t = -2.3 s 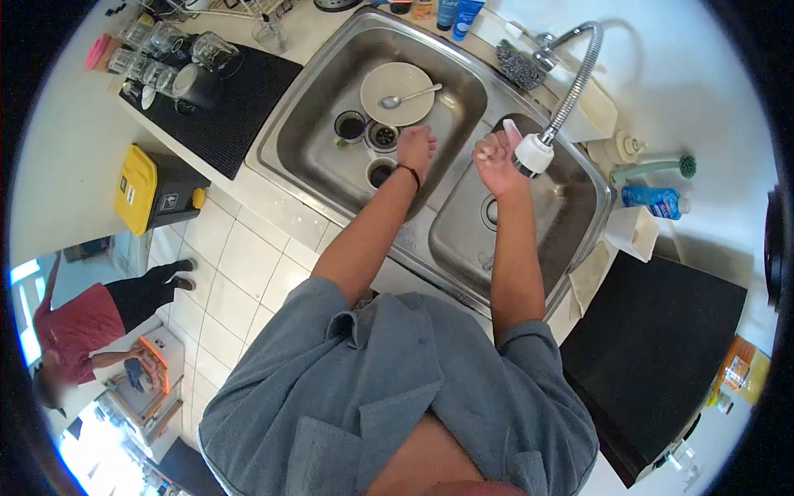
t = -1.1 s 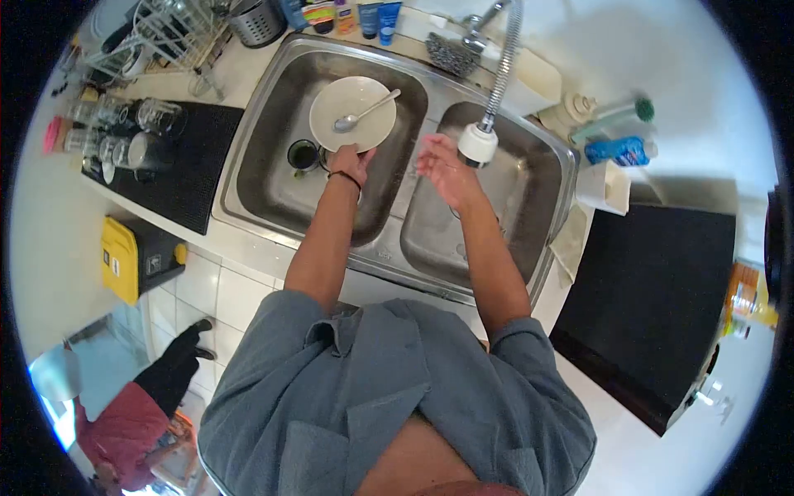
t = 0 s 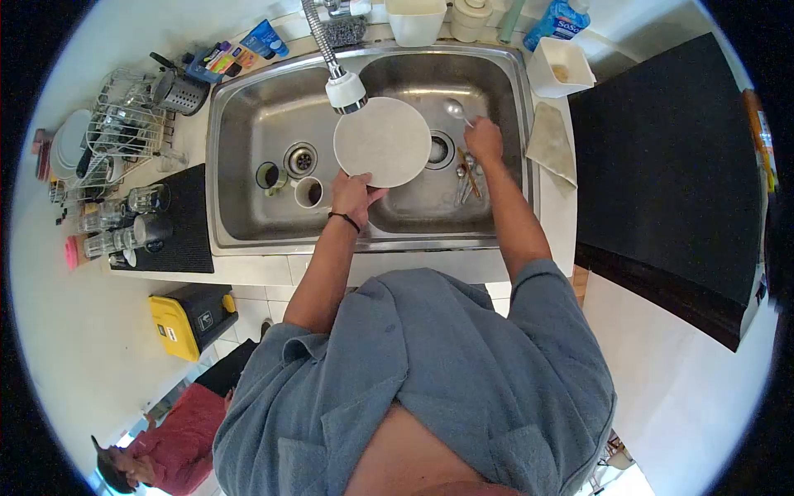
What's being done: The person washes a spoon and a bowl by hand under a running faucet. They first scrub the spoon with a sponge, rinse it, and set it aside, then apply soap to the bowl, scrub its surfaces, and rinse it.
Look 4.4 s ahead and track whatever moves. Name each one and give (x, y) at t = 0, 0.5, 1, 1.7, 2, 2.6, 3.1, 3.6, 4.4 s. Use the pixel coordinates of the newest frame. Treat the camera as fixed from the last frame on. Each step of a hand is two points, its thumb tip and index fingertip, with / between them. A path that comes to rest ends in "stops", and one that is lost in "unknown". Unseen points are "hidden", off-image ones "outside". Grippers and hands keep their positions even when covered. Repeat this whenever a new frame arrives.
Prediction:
cream ceramic bowl: (382, 141) (380, 148) (366, 121) (391, 129) (413, 150) (411, 173) (426, 181) (420, 170) (398, 177)
metal tablespoon: (464, 118) (471, 139) (471, 139) stops
yellow soapy sponge: (561, 73) (561, 73) (561, 73) (561, 73) (558, 69) (553, 60) (549, 52) (428, 137) (407, 169)
left hand: (370, 175)/(365, 162) (370, 177)/(363, 164) (348, 148)/(342, 135) (364, 148)/(369, 138) (388, 178)/(397, 160) (385, 199)/(388, 173) (399, 199)/(400, 177) (392, 179)/(391, 155) (376, 182)/(376, 163)
right hand: (467, 129)/(471, 127) (465, 151)/(478, 146) (475, 149)/(480, 147) (476, 67)/(483, 63) (566, 68)/(561, 64) (554, 68)/(553, 60) (548, 64)/(543, 53) (428, 152)/(438, 134) (409, 185)/(401, 156)

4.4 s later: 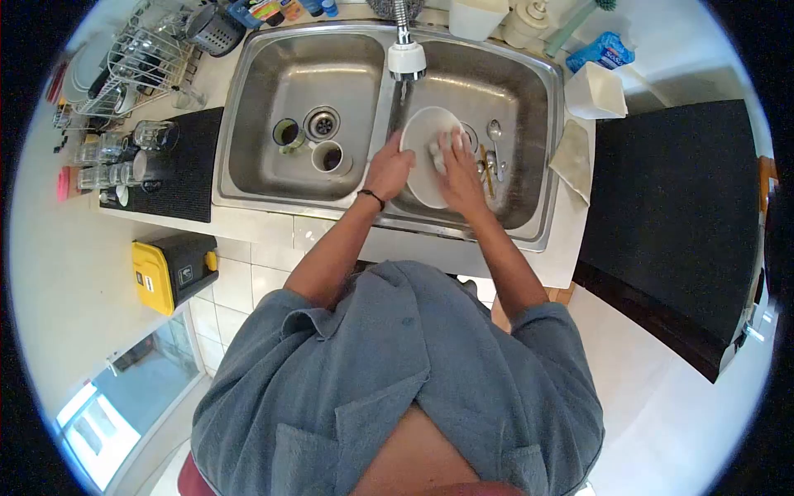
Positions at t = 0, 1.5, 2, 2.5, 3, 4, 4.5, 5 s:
cream ceramic bowl: (434, 156) (450, 160) (459, 161) (467, 152) (477, 139) (482, 141) (475, 168) (463, 145)
yellow soapy sponge: (440, 151) (465, 137) (449, 149) (520, 160) (504, 119) (525, 127) (495, 125) (507, 150)
left hand: (408, 157)/(409, 140) (412, 160)/(420, 136) (422, 157)/(429, 143) (449, 153)/(439, 137) (468, 144)/(467, 124) (440, 144)/(448, 127) (442, 146)/(457, 124) (435, 154)/(431, 118)
right hand: (439, 168)/(438, 137) (463, 161)/(460, 124) (449, 174)/(439, 141) (512, 163)/(512, 140) (506, 116)/(492, 100) (509, 130)/(515, 115) (493, 137)/(498, 112) (490, 149)/(501, 141)

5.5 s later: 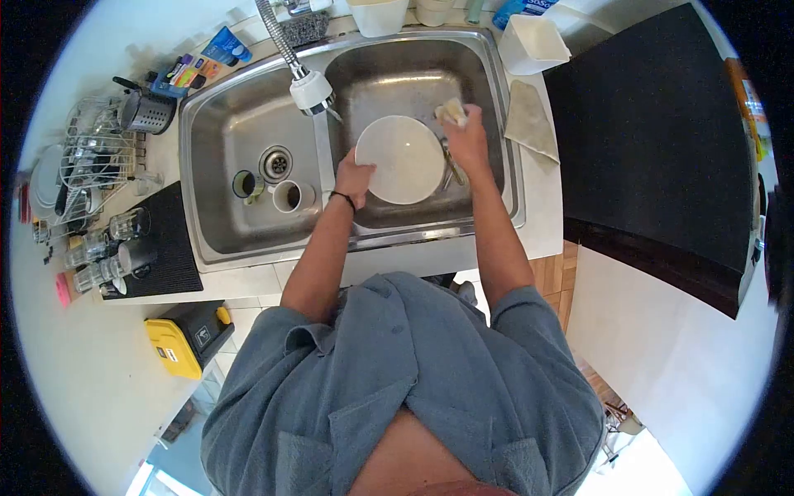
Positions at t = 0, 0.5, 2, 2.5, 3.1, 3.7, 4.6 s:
cream ceramic bowl: (399, 159) (395, 177) stops
yellow soapy sponge: (450, 114) (453, 146) (534, 43) stops
left hand: (375, 167)/(372, 145) (375, 178)/(374, 173) (302, 99)/(317, 82) (301, 88)/(318, 70) (294, 96)/(311, 86) (322, 99)/(330, 91) (304, 95)/(316, 86)
right hand: (444, 121)/(458, 111) (452, 154)/(460, 144) (298, 132)/(307, 88) (306, 125)/(313, 84) (319, 92)/(313, 95) (322, 95)/(321, 89) (333, 86)/(319, 90)

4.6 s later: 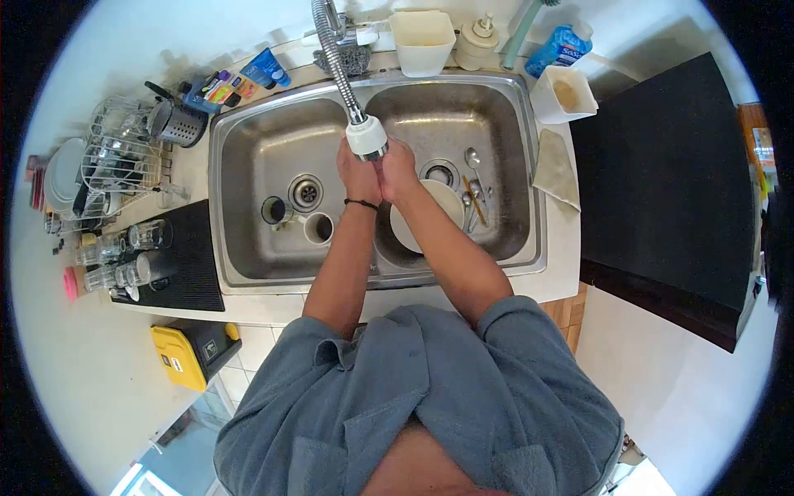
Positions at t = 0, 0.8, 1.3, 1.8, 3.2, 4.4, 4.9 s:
left hand: (351, 134)/(362, 126) (351, 121)/(366, 125) (348, 59)/(367, 54) (354, 104)/(374, 89) (347, 130)/(370, 129) (371, 45)/(371, 43) (377, 83)/(394, 88)
right hand: (381, 129)/(366, 130) (380, 122)/(370, 124) outside/(375, 5) (389, 83)/(370, 89) (385, 132)/(370, 135) (375, 13)/(374, 13) (386, 107)/(372, 110)

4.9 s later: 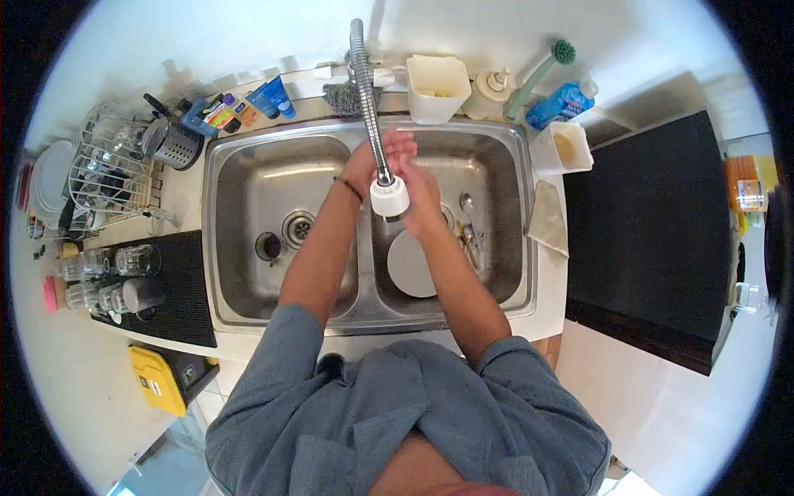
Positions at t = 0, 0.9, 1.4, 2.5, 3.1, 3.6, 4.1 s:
left hand: (393, 132)/(408, 138) (376, 196)/(381, 181) (374, 180)/(376, 174) (366, 173)/(383, 161) (392, 199)/(411, 193) (409, 238)/(428, 228) (391, 191)/(391, 199)
right hand: (403, 161)/(388, 161) (401, 187)/(386, 187) (394, 175)/(380, 176) (408, 181)/(388, 174) (419, 203)/(422, 195) (509, 249)/(487, 256) (492, 285)/(494, 270)

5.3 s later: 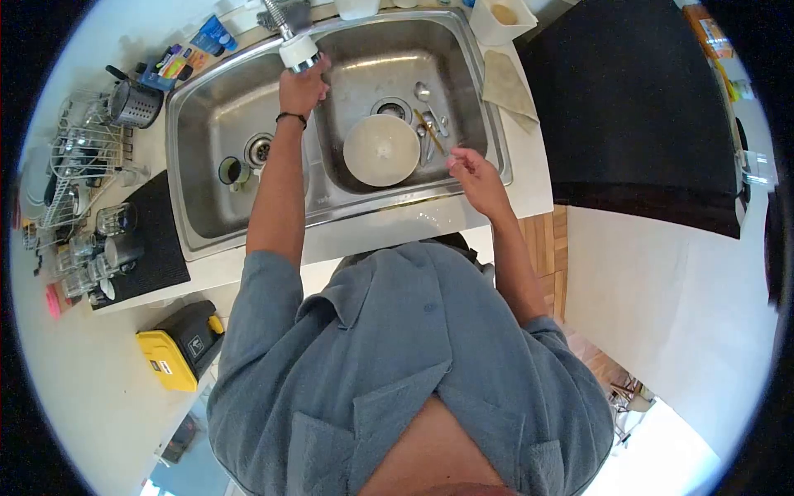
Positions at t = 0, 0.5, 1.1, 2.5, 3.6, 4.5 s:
cream ceramic bowl: (381, 150) (381, 150) (379, 149) (333, 94) (348, 88) (319, 73)
left hand: (324, 55)/(326, 69) (320, 64)/(325, 62) (292, 175)/(299, 171) (289, 91)/(308, 91) (299, 93)/(321, 84) (278, 80)/(299, 73)
right hand: (452, 164)/(453, 155) (441, 163)/(445, 157) (402, 153)/(404, 150) (296, 116)/(303, 93) (310, 120)/(311, 88) (326, 88)/(334, 53)

